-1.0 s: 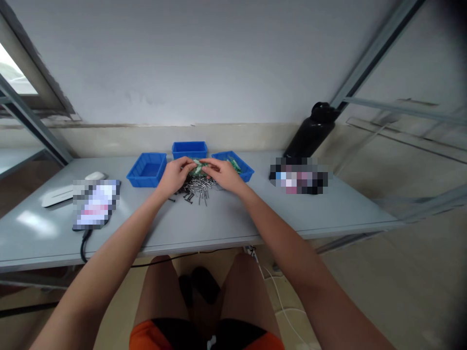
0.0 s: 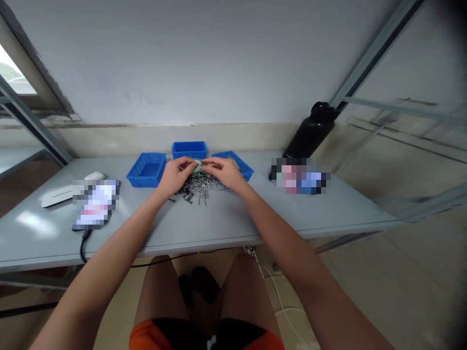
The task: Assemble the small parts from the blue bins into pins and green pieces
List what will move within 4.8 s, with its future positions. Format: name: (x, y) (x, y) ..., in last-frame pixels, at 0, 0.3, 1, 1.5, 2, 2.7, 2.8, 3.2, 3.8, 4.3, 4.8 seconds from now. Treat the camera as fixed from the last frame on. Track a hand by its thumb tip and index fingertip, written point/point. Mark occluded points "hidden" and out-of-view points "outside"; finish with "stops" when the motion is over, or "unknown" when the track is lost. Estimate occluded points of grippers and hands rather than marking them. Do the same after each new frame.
small clear bag of green pieces: (198, 167) (197, 167) (201, 166) (201, 166) (199, 165) (202, 165) (204, 164) (202, 163) (202, 161) (204, 160) (201, 163)
left hand: (196, 163)/(197, 168) (196, 164)/(196, 168) (197, 163)/(197, 167) (196, 163)/(196, 167) (196, 163)/(196, 152) (198, 163)/(197, 156) (198, 163)/(198, 160) (198, 163)/(194, 167) (198, 159)/(201, 168) (197, 164)/(196, 166) (196, 164)/(195, 163)
right hand: (201, 168)/(199, 164) (201, 169)/(198, 165) (205, 162)/(202, 163) (204, 163)/(201, 163) (206, 161)/(202, 160) (206, 160)/(206, 150) (207, 159)/(207, 149) (207, 159)/(210, 154) (198, 170)/(202, 169) (205, 159)/(207, 166) (205, 163)/(205, 164)

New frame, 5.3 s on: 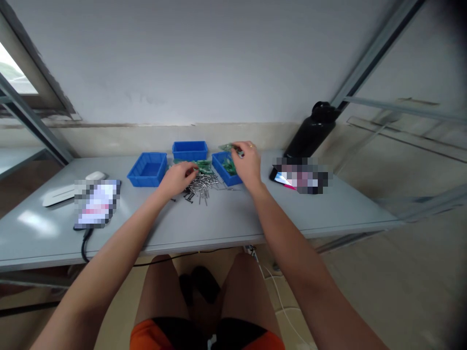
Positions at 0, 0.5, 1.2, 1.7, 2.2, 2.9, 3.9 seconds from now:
left hand: (197, 172)/(199, 171) (198, 184)/(199, 186) (197, 184)/(199, 185) (188, 176)/(190, 174) (189, 177)/(192, 174) (193, 175)/(194, 177) (196, 174)/(198, 178)
right hand: (230, 150)/(226, 149) (216, 164)/(214, 164) (214, 161)/(211, 162) (203, 182)/(200, 182) stops

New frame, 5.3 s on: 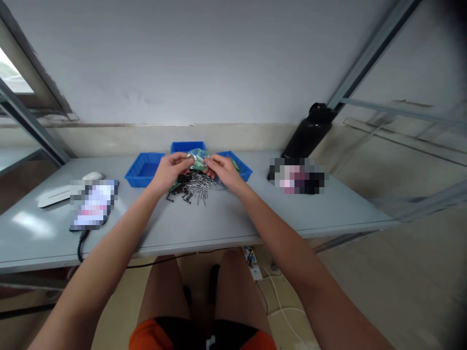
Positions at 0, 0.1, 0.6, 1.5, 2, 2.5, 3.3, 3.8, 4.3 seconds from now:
small clear bag of green pieces: (198, 160) (198, 160) (199, 169) (197, 173) (199, 165) (199, 162) (198, 164) (201, 161) (203, 162)
left hand: (195, 160)/(193, 161) (195, 160)/(193, 160) (195, 171)/(192, 173) (196, 168)/(192, 174) (199, 165)/(197, 170) (194, 164)/(192, 166) (194, 163)/(192, 161) (196, 166)/(195, 159) (195, 167)/(195, 164)
right hand: (204, 158)/(208, 169) (204, 159)/(208, 170) (202, 167)/(204, 169) (201, 172)/(204, 169) (197, 171)/(197, 172) (200, 165)/(202, 165) (200, 166)/(199, 164) (201, 165)/(202, 167) (207, 161)/(206, 160)

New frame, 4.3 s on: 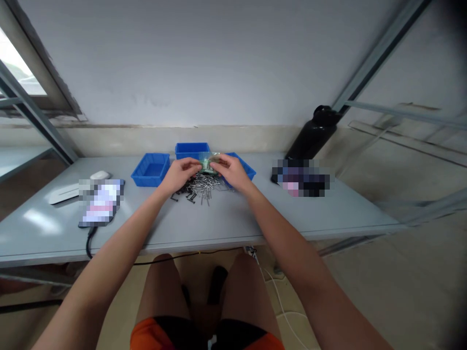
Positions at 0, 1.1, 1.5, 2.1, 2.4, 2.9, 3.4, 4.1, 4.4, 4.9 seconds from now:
left hand: (200, 167)/(200, 165) (174, 190)/(177, 185) (181, 171)/(186, 171) (200, 163)/(199, 167) (199, 156)/(200, 167) (200, 162)/(200, 162) (201, 169)/(201, 169) (209, 171)/(200, 177) (208, 173)/(205, 172) (203, 165)/(200, 171)
right hand: (212, 162)/(211, 161) (221, 159)/(219, 158) (216, 162)/(213, 161) (208, 166)/(210, 173) (208, 168)/(211, 173) (207, 170)/(205, 164) (209, 161)/(207, 169) (207, 170)/(204, 166) (208, 169)/(205, 164) (211, 162)/(210, 159)

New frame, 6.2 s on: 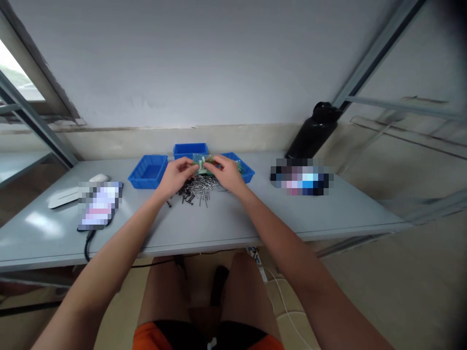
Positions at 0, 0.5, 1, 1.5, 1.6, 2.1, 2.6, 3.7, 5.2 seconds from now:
small clear bag of green pieces: (204, 164) (202, 163) (202, 166) (221, 156) (236, 151) hidden hidden hidden hidden
left hand: (199, 168)/(195, 170) (201, 169)/(199, 173) (197, 168)/(197, 166) (190, 167)/(192, 165) (185, 168)/(187, 166) (172, 177)/(174, 174) (171, 170)/(171, 172) (196, 170)/(193, 174) (199, 172)/(196, 177)
right hand: (202, 165)/(208, 169) (200, 166)/(204, 168) (204, 166)/(204, 168) (222, 156)/(220, 155) (233, 154)/(230, 153) (226, 155)/(223, 155) (219, 158)/(216, 158) (202, 173)/(202, 167) (202, 168)/(203, 163)

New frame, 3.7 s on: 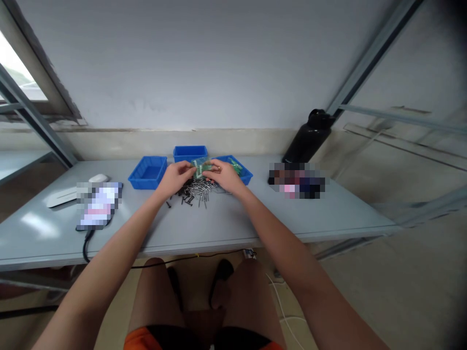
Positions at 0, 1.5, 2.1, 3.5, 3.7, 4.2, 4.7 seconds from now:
small clear bag of green pieces: (201, 168) (203, 172) (202, 169) (203, 168) (203, 169) (206, 186) (195, 196)
left hand: (197, 171)/(193, 175) (200, 173)/(197, 178) (196, 166)/(192, 177) (198, 170)/(195, 173) (197, 170)/(195, 174) (198, 189)/(196, 193) (193, 202)/(189, 207)
right hand: (202, 174)/(203, 169) (203, 170)/(204, 165) (206, 166)/(210, 171) (203, 169)/(205, 170) (203, 168)/(208, 171) (209, 187)/(218, 194) (203, 199)/(203, 200)

